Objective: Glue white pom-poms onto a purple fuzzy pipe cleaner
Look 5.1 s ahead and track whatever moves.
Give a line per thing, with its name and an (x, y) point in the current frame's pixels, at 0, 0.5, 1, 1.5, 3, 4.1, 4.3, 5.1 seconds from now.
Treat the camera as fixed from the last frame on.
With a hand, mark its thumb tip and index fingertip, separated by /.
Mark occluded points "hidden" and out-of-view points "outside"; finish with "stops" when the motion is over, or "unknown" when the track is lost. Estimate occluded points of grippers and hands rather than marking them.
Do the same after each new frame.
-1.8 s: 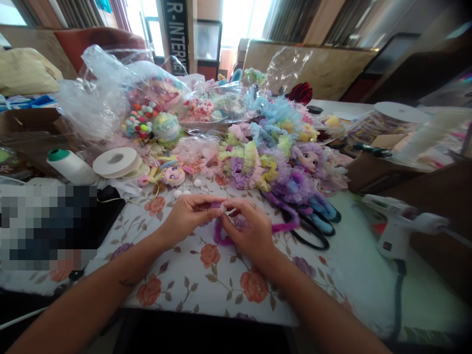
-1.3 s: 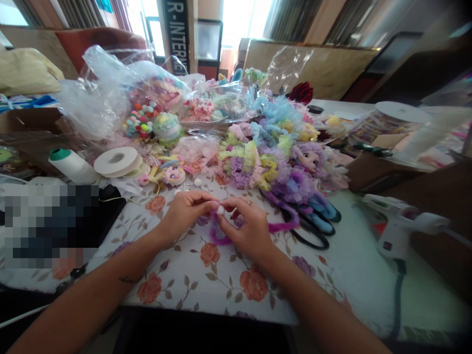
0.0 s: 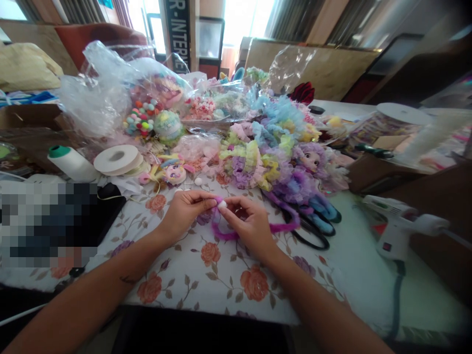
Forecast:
purple fuzzy pipe cleaner with white pom-pom: (230, 236) (240, 225) (240, 221) (226, 218) stops
white hot glue gun: (401, 223) (413, 218) (428, 223) (250, 197) (249, 208) stops
left hand: (220, 201)/(221, 196) (208, 191)/(205, 184) (207, 185)/(205, 181) (204, 181)/(205, 180) (206, 186)/(208, 184) stops
right hand: (221, 206)/(222, 205) (376, 221)/(385, 219) (376, 225)/(380, 230) (238, 215)/(234, 212) (238, 222)/(240, 233) (239, 225)/(242, 238) stops

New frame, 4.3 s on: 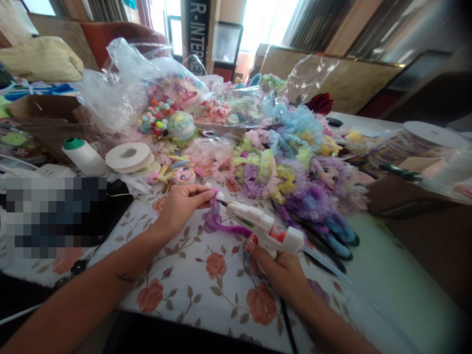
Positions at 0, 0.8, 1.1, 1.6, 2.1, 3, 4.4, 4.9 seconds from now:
purple fuzzy pipe cleaner with white pom-pom: (236, 230) (236, 229) (236, 230) (237, 229) (236, 230) (237, 230) (244, 232) (246, 235)
white hot glue gun: (265, 229) (267, 229) (267, 229) (271, 227) (271, 227) (272, 226) (308, 220) (362, 239)
right hand: (248, 241)/(252, 257) (249, 239)/(252, 253) (249, 239)/(251, 253) (250, 237)/(252, 249) (250, 238)/(253, 249) (251, 236)/(255, 254) (277, 223)/(273, 219) unknown

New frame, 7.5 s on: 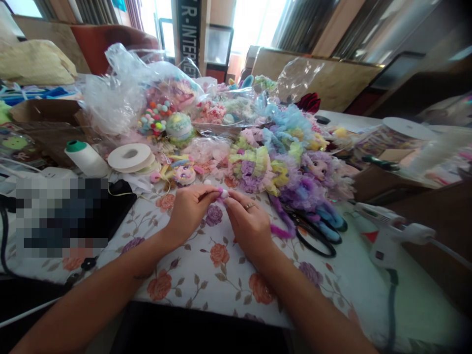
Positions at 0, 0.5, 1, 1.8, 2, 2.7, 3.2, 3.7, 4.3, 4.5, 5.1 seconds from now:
left hand: (220, 191)/(224, 191) (220, 193)/(225, 193) (222, 196)/(227, 195) (229, 197)/(226, 195) (226, 195)/(227, 195) (226, 198)/(229, 198) (226, 198)/(230, 196) (230, 198)/(229, 193) (228, 197)/(229, 195) stops
right hand: (232, 203)/(222, 201) (232, 202)/(222, 201) (227, 201)/(228, 200) (233, 205)/(226, 205) (231, 204)/(227, 205) (234, 201)/(232, 201) (234, 201)/(230, 203) stops

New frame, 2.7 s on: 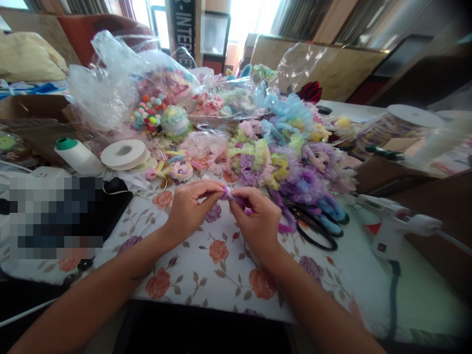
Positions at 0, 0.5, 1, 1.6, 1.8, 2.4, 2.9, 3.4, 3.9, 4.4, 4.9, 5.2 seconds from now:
purple fuzzy pipe cleaner with white pom-pom: (282, 227) (283, 228) (281, 227) (280, 227) (279, 227) (278, 226) (234, 216) (235, 224) stops
left hand: (224, 193)/(227, 193) (224, 193)/(228, 192) (228, 193)/(227, 188) (226, 192)/(227, 190) (226, 193)/(228, 192) (224, 190)/(225, 186) (222, 190)/(225, 185) (223, 191)/(227, 187) (224, 192)/(226, 188) (231, 201)/(227, 171) (228, 195)/(228, 186) (223, 189)/(224, 187)
right hand: (232, 197)/(230, 197) (233, 197)/(228, 199) (231, 202)/(223, 202) (229, 200)/(225, 199) (230, 199)/(224, 199) (227, 201)/(225, 199) (226, 194)/(234, 191) (225, 198)/(230, 186) (226, 194)/(228, 187) (225, 197)/(231, 192) stops

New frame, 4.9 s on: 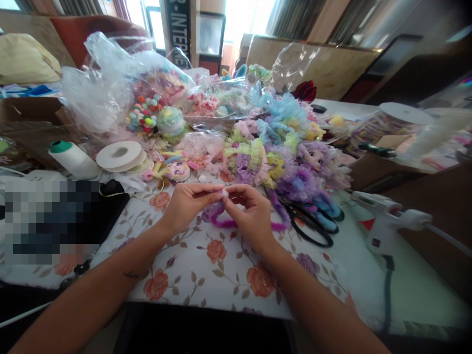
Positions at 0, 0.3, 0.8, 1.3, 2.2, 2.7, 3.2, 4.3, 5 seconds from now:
purple fuzzy pipe cleaner with white pom-pom: (231, 223) (231, 223) (230, 223) (229, 222) (243, 221) (241, 218) (225, 208) stops
white hot glue gun: (387, 218) (387, 218) (387, 218) (387, 218) (392, 215) (417, 218) (258, 194) (255, 206) (255, 206)
left hand: (224, 195)/(224, 185) (220, 189)/(220, 187) (224, 196)/(225, 186) (220, 194)/(221, 185) (207, 185)/(207, 177) (209, 182)/(208, 175) (199, 175)/(202, 170) (207, 182)/(210, 176) (206, 181)/(208, 175)
right hand: (223, 197)/(226, 193) (223, 195)/(226, 194) (222, 197)/(225, 194) (223, 193)/(224, 194) (370, 228)/(377, 234) (357, 222)/(353, 226) (242, 209)/(237, 203) (242, 217)/(245, 229) (242, 217)/(246, 229)

